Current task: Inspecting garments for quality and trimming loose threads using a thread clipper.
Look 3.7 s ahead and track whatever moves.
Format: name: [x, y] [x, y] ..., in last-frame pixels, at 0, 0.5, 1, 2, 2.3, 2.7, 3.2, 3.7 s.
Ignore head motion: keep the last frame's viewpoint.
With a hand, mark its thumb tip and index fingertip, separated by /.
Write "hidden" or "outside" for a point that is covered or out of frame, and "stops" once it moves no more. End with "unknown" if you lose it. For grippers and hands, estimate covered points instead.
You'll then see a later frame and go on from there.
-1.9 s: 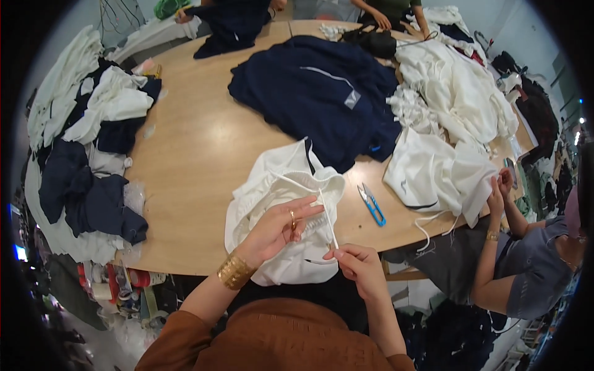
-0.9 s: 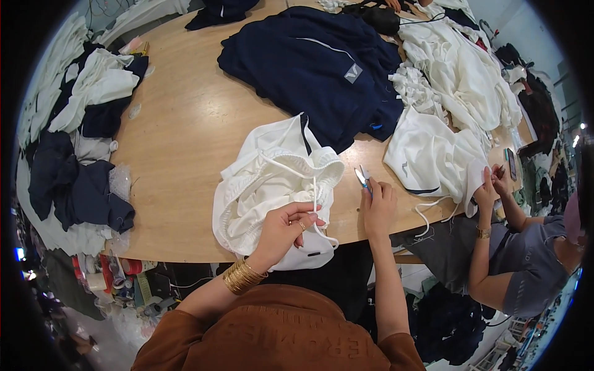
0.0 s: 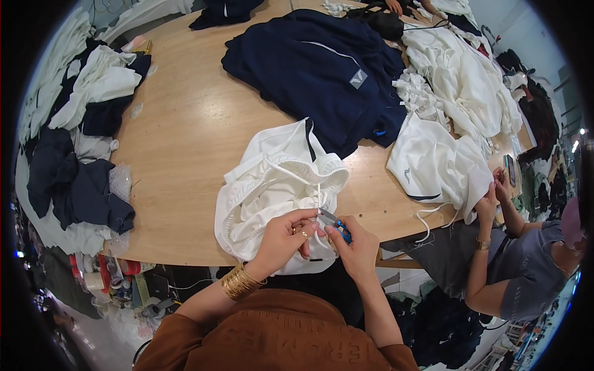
white shorts with navy stripe: [281, 195] [282, 194] [283, 199] [276, 203] [277, 197] [274, 150] [244, 178] [237, 189]
blue thread clipper: [338, 225] [347, 220] [405, 194] [407, 139] [407, 131] [459, 89] [318, 257] [379, 198]
left hand: [313, 226]/[318, 213] [314, 225]/[321, 213] [249, 210]/[248, 194] [191, 153]/[195, 162] [196, 142]/[203, 151] [160, 87]/[171, 55] [184, 227]/[183, 213] [177, 203]/[178, 195]
right hand: [327, 229]/[338, 225] [339, 219]/[348, 219] [397, 187]/[397, 190] [389, 144]/[389, 151] [388, 136]/[390, 147] [437, 72]/[430, 84] [315, 255]/[308, 249] [377, 209]/[385, 190]

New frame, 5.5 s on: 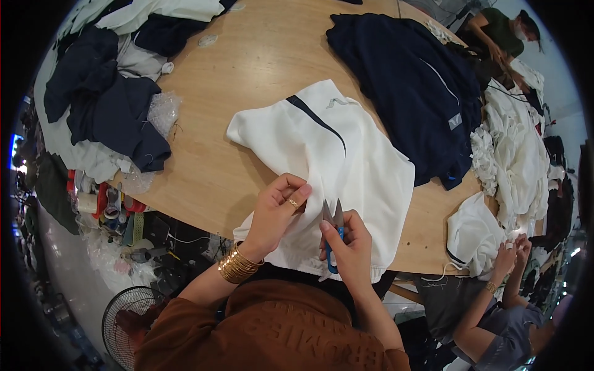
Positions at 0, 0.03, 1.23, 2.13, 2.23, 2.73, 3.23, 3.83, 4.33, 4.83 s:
white shorts with navy stripe: [334, 172] [334, 172] [331, 173] [327, 165] [326, 164] [312, 172] [281, 153] [277, 148] [276, 149] [282, 152]
blue thread clipper: [333, 234] [333, 232] [344, 221] [332, 210] [334, 210] [319, 148] [244, 106] [231, 106] [230, 107] [235, 103]
left hand: [305, 188]/[307, 190] [305, 188]/[307, 190] [316, 196]/[313, 181] [311, 201]/[317, 191] [309, 200]/[314, 192] [277, 164]/[278, 160] [244, 158]/[243, 153] [238, 166]/[237, 160] [237, 165]/[235, 159] [244, 156]/[243, 150]
right hand: [323, 223]/[328, 226] [322, 223]/[327, 225] [330, 200]/[333, 196] [319, 202]/[324, 196] [320, 203]/[324, 198] [313, 143]/[317, 144] [248, 110]/[251, 99] [237, 115]/[237, 99] [238, 114]/[237, 99] [241, 110]/[241, 98]

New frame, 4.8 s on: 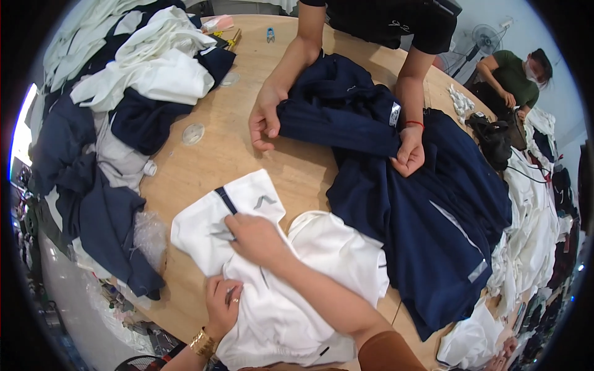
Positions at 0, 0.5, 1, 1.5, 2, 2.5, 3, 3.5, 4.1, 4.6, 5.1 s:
white shorts with navy stripe: [278, 283] [278, 279] [273, 286] [273, 286] [272, 286] [271, 285] [274, 287] [288, 295] [296, 293] [301, 324] [305, 315]
blue thread clipper: [226, 232] [223, 253] [227, 324] [227, 316] [226, 315] [222, 313] [226, 316] [419, 323] [369, 366] outside outside
left hand: [239, 290]/[237, 286] [242, 285]/[241, 280] [235, 290]/[239, 287] [237, 291]/[240, 287] [235, 286]/[239, 283] [231, 278]/[240, 277] [231, 281]/[241, 280] [173, 326]/[171, 328] outside outside/[248, 370] [156, 323]/[157, 319]
right hand: [233, 239]/[232, 226] [238, 236]/[241, 227] [252, 302]/[265, 294] [254, 296]/[265, 289] [252, 293]/[263, 286] [247, 292]/[257, 283] [245, 294]/[258, 285] [426, 309]/[424, 305] [365, 346]/[373, 333] [364, 355]/[375, 352] outside

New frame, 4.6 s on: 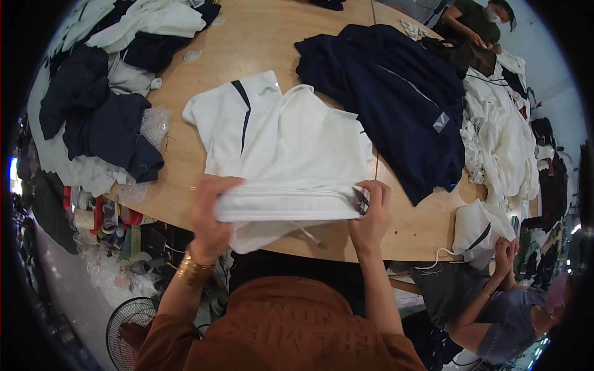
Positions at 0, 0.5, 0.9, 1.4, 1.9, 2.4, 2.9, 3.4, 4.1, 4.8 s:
white shorts with navy stripe: [288, 162] [287, 128] [264, 159] [296, 159] [402, 38] [392, 56] stops
blue thread clipper: [362, 201] [353, 218] [347, 229] [330, 211] [485, 151] [405, 204] [419, 212] stops
white shorts with navy stripe: [481, 232] [481, 232] [481, 232] [481, 232] [481, 232] [481, 232] [481, 232] [470, 231] [544, 133] [521, 162]
left hand: [232, 202]/[237, 183] [158, 146]/[165, 120] [205, 220]/[204, 184] [304, 193]/[303, 181] [430, 78]/[423, 71] [327, 152]/[329, 128] [350, 152]/[369, 142] [441, 230]/[468, 188] [465, 159]/[470, 156] [299, 187]/[306, 161]
right hand: [356, 203]/[363, 184] [402, 174]/[416, 152] [338, 235]/[346, 206] [311, 206]/[315, 185] [467, 131]/[481, 121] [389, 201]/[406, 188] [448, 272]/[460, 261] [479, 233]/[475, 222] [533, 153]/[535, 145] [435, 271]/[447, 265]

